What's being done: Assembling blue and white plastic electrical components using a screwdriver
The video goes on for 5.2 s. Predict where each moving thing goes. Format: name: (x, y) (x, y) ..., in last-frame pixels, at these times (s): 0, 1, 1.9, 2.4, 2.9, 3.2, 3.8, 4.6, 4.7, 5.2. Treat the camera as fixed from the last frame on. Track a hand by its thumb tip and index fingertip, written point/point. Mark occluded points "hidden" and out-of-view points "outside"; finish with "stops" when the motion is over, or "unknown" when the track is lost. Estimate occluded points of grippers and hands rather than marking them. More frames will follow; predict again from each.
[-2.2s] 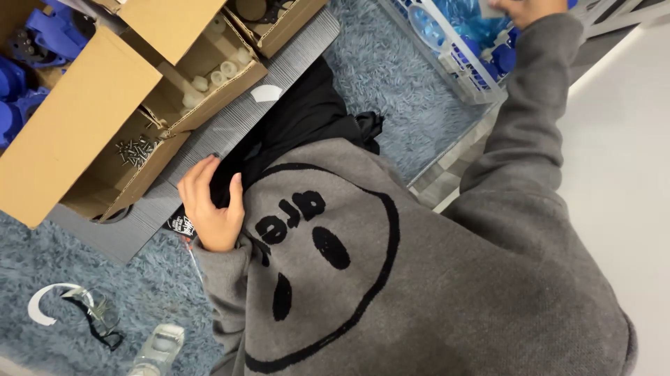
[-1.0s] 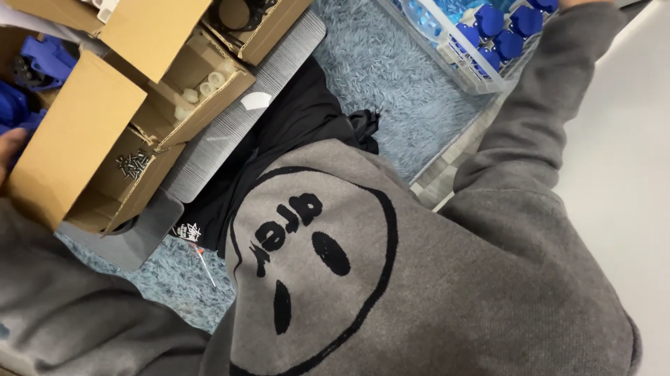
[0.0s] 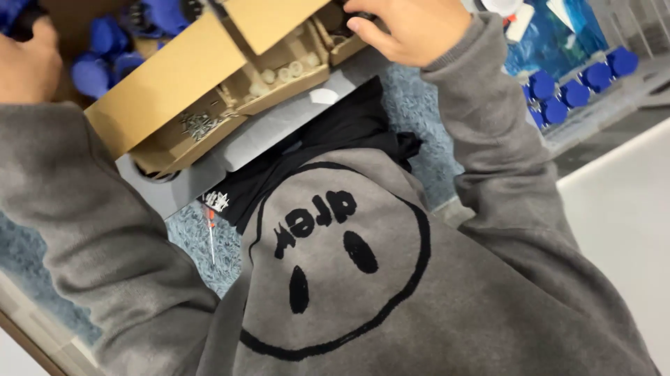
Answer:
blue socket cover with black terminal core: (15, 17) (279, 157) (283, 131) (284, 128) (283, 129) (266, 139) (257, 142) (275, 133) (276, 133) (281, 131)
black rubber gasket: hidden hidden hidden hidden hidden (343, 61) (281, 142) (274, 131) (274, 131) (279, 127)
left hand: (36, 5)/(8, 18) (294, 171)/(281, 152) (303, 145)/(274, 146) (310, 140)/(274, 127) (294, 144)/(277, 119) (286, 148)/(265, 126) (260, 157)/(258, 152) (262, 145)/(269, 143) (264, 144)/(272, 143) (270, 142)/(278, 140)
right hand: (347, 19)/(350, 14) outside (415, 5)/outside outside unknown

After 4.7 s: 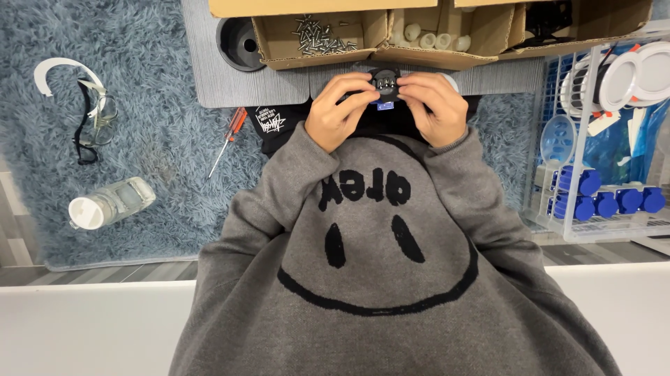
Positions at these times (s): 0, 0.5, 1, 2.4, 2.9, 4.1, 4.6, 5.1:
blue socket cover with black terminal core: (385, 88) (387, 88) (387, 88) (384, 89) (384, 89) (386, 107) (383, 102) (371, 95)
black rubber gasket: (385, 85) (387, 84) (388, 84) (384, 88) (384, 88) (387, 110) (383, 107) (374, 95)
left hand: (368, 92)/(378, 95) (367, 93)/(380, 96) (371, 93)/(377, 93) (391, 113)/(375, 65) (390, 112)/(376, 69) (393, 132)/(376, 83) (390, 128)/(368, 80) (380, 124)/(354, 71)
right hand: (401, 89)/(398, 87) (406, 85)/(401, 86) (406, 93)/(403, 96) (406, 100)/(397, 99) (405, 100)/(398, 101) (440, 26)/(453, 16) unknown

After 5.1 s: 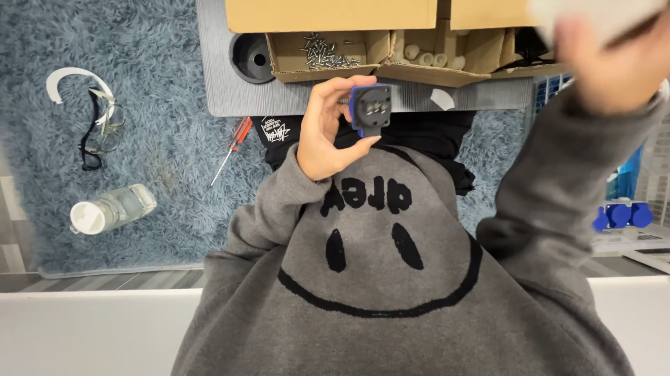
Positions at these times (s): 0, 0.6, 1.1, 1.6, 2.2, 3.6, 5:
blue socket cover with black terminal core: (368, 108) (361, 111) (384, 113) (385, 110) (378, 126) (369, 112) (358, 110)
white plastic socket housing: (591, 18) (419, 113) (411, 113) (405, 111) (397, 125) (371, 92) (365, 92)
left hand: (377, 135)/(353, 86) (360, 138)/(355, 85) (397, 139)/(376, 90) (398, 140)/(376, 88) (395, 158)/(369, 102) (387, 118)/(366, 84) (375, 113)/(359, 82)
right hand: (568, 19)/outside (403, 134)/(439, 78) (379, 141)/(412, 90) (378, 136)/(404, 86) (367, 150)/(387, 95) (402, 41)/(433, 71) (451, 59)/(447, 59)

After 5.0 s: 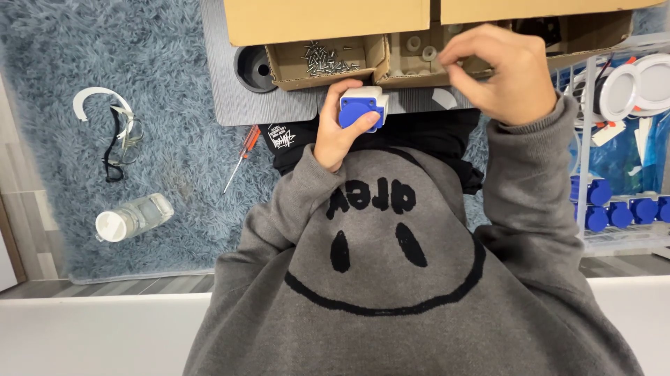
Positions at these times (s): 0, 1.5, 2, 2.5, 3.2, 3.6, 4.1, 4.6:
blue socket cover with black terminal core: (359, 114) (355, 114) (356, 119) (359, 121) (369, 140) (381, 158) (360, 128) (383, 115)
white plastic socket housing: (365, 96) (365, 99) (365, 100) (366, 99) (369, 115) (379, 136) (357, 107) (374, 114)
small white plastic cable plug: hidden (436, 63) (406, 107) (392, 110) (395, 118) hidden hidden hidden
left hand: (376, 116)/(359, 86) (370, 115)/(357, 88) (368, 120)/(352, 86) (375, 126)/(356, 87) (395, 153)/(365, 99) (402, 164)/(387, 124) (377, 133)/(350, 97) (342, 174)/(339, 145)
right hand: (449, 59)/(443, 60) (430, 64)/(432, 52) (399, 114)/(406, 103) (391, 116)/(389, 108) (393, 118)/(395, 114) (403, 110)/(391, 133) (382, 134)/(375, 103) (376, 130)/(385, 94)

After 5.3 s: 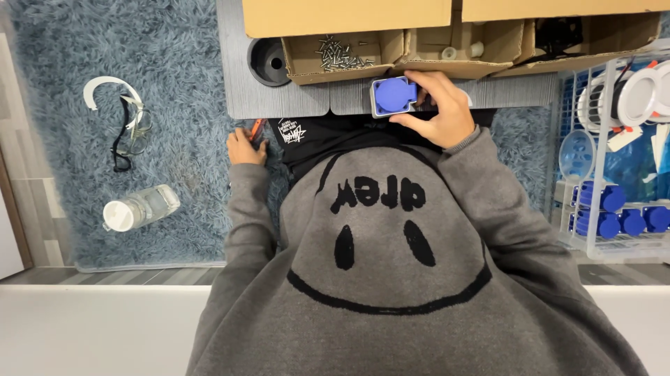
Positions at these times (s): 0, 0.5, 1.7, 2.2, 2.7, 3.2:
orange-handled screwdriver: (249, 142) (250, 146) (434, 49) (426, 38) (490, 44) (491, 64)
small metal screw: hidden hidden hidden hidden (357, 49) (355, 74)
left hand: (266, 141)/(249, 136) (263, 150)/(248, 143) (375, 126)/(361, 103) (399, 113)/(397, 99) (359, 91)/(345, 69) (356, 79)/(356, 68)
right hand: (390, 120)/(408, 73) (410, 121)/(422, 85) (466, 45)/(489, 27) (453, 34)/(475, 12) (566, 31)/(599, 6) (589, 52)/(620, 12)

